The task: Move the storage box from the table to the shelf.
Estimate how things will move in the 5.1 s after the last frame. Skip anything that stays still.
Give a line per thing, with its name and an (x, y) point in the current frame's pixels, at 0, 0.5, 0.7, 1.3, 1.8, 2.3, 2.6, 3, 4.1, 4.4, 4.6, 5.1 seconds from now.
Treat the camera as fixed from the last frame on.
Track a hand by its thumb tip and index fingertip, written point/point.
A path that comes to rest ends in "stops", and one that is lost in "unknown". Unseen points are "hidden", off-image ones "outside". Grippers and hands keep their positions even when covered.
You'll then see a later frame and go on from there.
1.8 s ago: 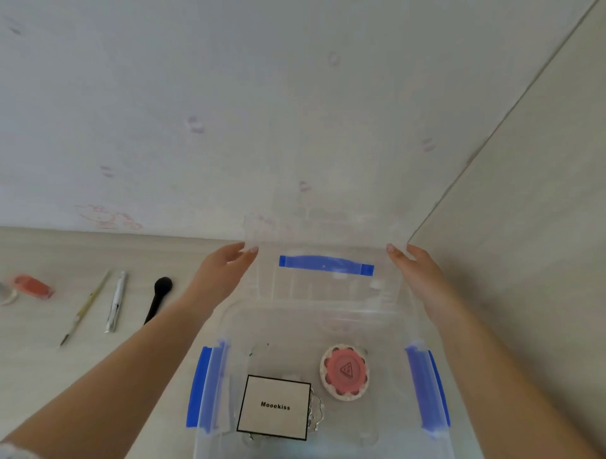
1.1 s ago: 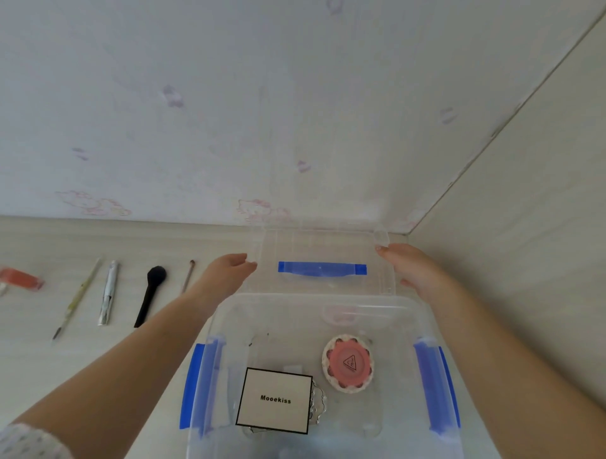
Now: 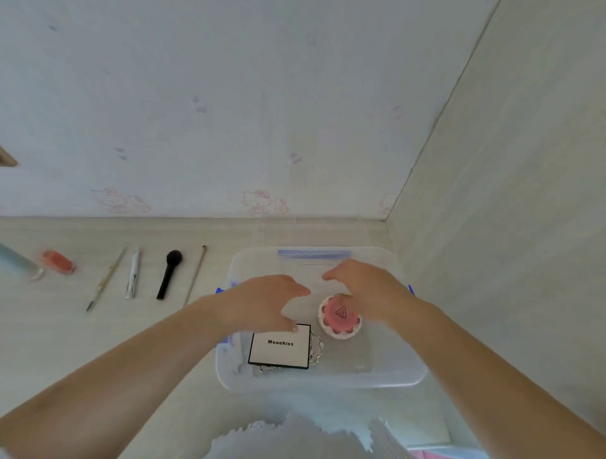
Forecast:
white Mooekiss palette with black edges: (280, 344) (287, 346) (287, 346) (271, 286) (75, 330) outside outside outside stops
round pink blush compact: (341, 312) (335, 316) (335, 316) (341, 261) (136, 298) (15, 367) (25, 362) (34, 347) stops
left hand: (299, 325)/(310, 288) (278, 361)/(282, 322) (278, 361)/(283, 318) (273, 289)/(257, 282) (70, 331)/(76, 331) outside outside outside outside (58, 298)/(52, 289) (179, 295)/(178, 285) (311, 326)/(307, 293)
right hand: (335, 293)/(320, 273) (343, 328)/(336, 294) (343, 320)/(338, 295) (328, 284)/(334, 227) (125, 324)/(127, 260) outside/(22, 336) (6, 385)/(36, 336) (19, 366)/(40, 323) outside/(23, 289) (98, 314)/(94, 294) (240, 302)/(234, 286) (343, 311)/(337, 282)

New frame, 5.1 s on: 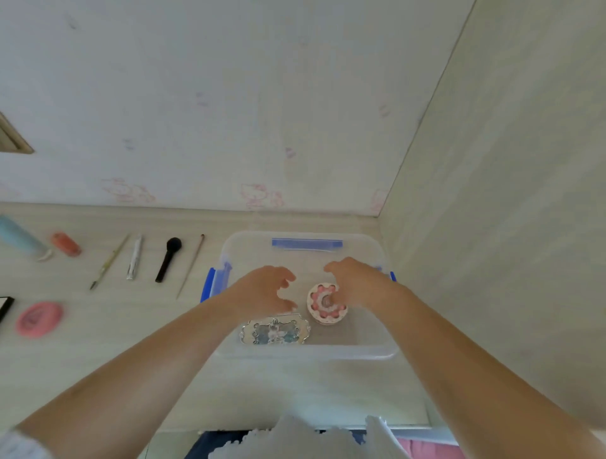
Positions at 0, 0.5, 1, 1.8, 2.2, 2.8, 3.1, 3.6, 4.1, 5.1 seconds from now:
ornate blue and silver rectangular palette: (275, 330) (281, 332) (283, 335) (291, 305) (238, 281) (61, 322) (62, 337) (84, 331) (90, 315) (93, 304)
round white compact with pink floral pattern: (327, 303) (324, 305) (326, 308) (322, 255) (288, 228) (118, 262) (142, 311) (156, 320) (155, 314) (153, 323)
left hand: (297, 305)/(296, 277) (283, 338)/(281, 307) (282, 342)/(284, 311) (306, 293)/(295, 279) (250, 267)/(241, 259) (69, 312)/(75, 304) (70, 326)/(77, 323) (93, 322)/(93, 317) (102, 323)/(101, 295) (99, 296)/(75, 264)
right hand: (329, 294)/(325, 269) (326, 313)/(321, 284) (324, 316)/(325, 281) (314, 254)/(327, 232) (282, 223)/(290, 209) (109, 260)/(120, 240) (130, 308)/(144, 291) (147, 317)/(161, 304) (143, 308)/(164, 303) (128, 285)/(149, 266)

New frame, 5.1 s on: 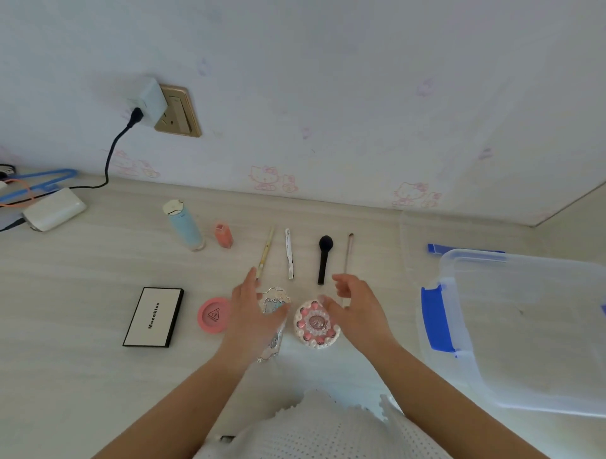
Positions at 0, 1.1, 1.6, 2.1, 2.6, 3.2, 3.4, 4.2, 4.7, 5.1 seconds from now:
clear box lid with blue handle: (466, 251) (466, 251) (466, 251) (471, 250) (490, 237) (601, 216) outside (601, 326) (581, 339) (561, 333)
left hand: (290, 302)/(254, 264) (494, 215)/(483, 199) (452, 223)/(418, 208) (436, 241)/(407, 221) (442, 232)/(408, 205) (523, 201)/(479, 171) (540, 219)/(502, 192) (490, 327)/(500, 317) (483, 355)/(502, 339) (468, 319)/(460, 303)
right hand: (321, 295)/(331, 273) outside (542, 223)/(531, 220) (519, 240)/(514, 239) (551, 231)/(546, 225) outside outside outside outside outside

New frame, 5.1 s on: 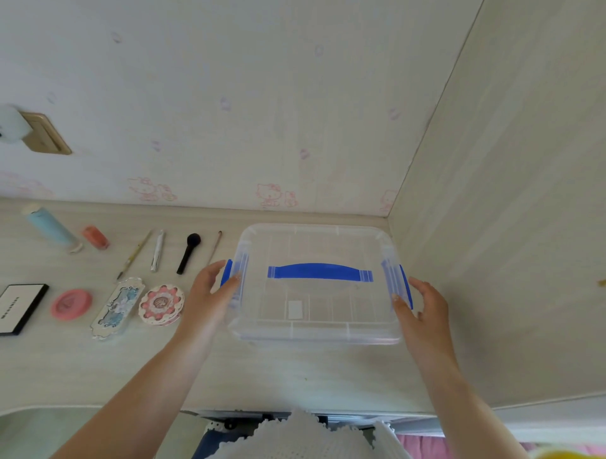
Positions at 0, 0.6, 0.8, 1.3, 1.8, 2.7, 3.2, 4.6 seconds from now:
clear plastic storage box with blue latches: (317, 295) (317, 295) (317, 295) (317, 295) (317, 294) (280, 187) outside hidden
clear box lid with blue handle: (319, 279) (319, 278) (318, 278) (319, 276) (319, 278) (266, 100) hidden hidden
left hand: (239, 272)/(233, 260) (243, 275)/(247, 259) (247, 278)/(248, 260) (244, 276)/(247, 256) (247, 293)/(223, 266) (105, 107)/(154, 71) unknown
right hand: (394, 294)/(403, 276) (392, 295)/(405, 278) (392, 296)/(396, 281) (395, 294)/(401, 276) (389, 302)/(405, 283) (380, 168)/(408, 119) unknown

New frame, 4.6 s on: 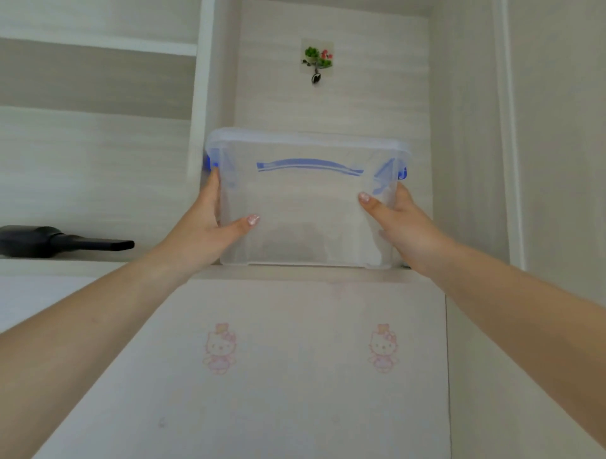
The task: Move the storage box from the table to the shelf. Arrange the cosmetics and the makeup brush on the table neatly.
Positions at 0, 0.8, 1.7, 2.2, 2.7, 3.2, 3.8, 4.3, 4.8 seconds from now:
left hand: (256, 216)/(238, 157) (256, 220)/(243, 198) outside outside outside outside outside outside outside
right hand: (359, 189)/(378, 172) (361, 202)/(380, 187) (78, 435)/(114, 374) outside unknown

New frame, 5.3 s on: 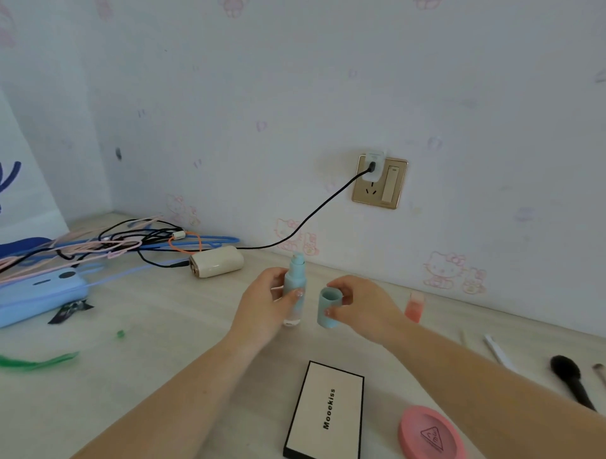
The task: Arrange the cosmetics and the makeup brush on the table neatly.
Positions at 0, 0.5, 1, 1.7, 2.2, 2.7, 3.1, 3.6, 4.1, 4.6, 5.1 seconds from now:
light blue bottle cap: (329, 308) (329, 311) (334, 311) (343, 310) stops
coral lip gloss bottle: (412, 315) (412, 315) (412, 315) (397, 302) (405, 310) (404, 312) (401, 313) (388, 318) (374, 327) (359, 332) (361, 334)
coral lip gloss cap with applicator: (416, 301) (416, 301) (416, 301) (424, 290) (442, 300) (438, 304) (434, 308) (443, 307) (428, 326) (377, 321) (374, 321)
left hand: (301, 288)/(294, 272) (305, 293)/(284, 263) (387, 327)/(380, 291) (422, 312)/(421, 294) (431, 320)/(436, 301) (429, 324)/(434, 300) (424, 327)/(427, 296) (400, 327)/(408, 315) (381, 338)/(384, 327) (365, 342)/(359, 327) (359, 344)/(343, 306)
right hand: (324, 309)/(324, 289) (319, 326)/(329, 281) (406, 290)/(395, 265) (420, 276)/(423, 285) (437, 305)/(432, 290) (432, 302)/(439, 306) (423, 282)/(428, 319) (443, 319)/(430, 313) (419, 339)/(424, 323) (371, 331)/(372, 318) (382, 335)/(391, 294)

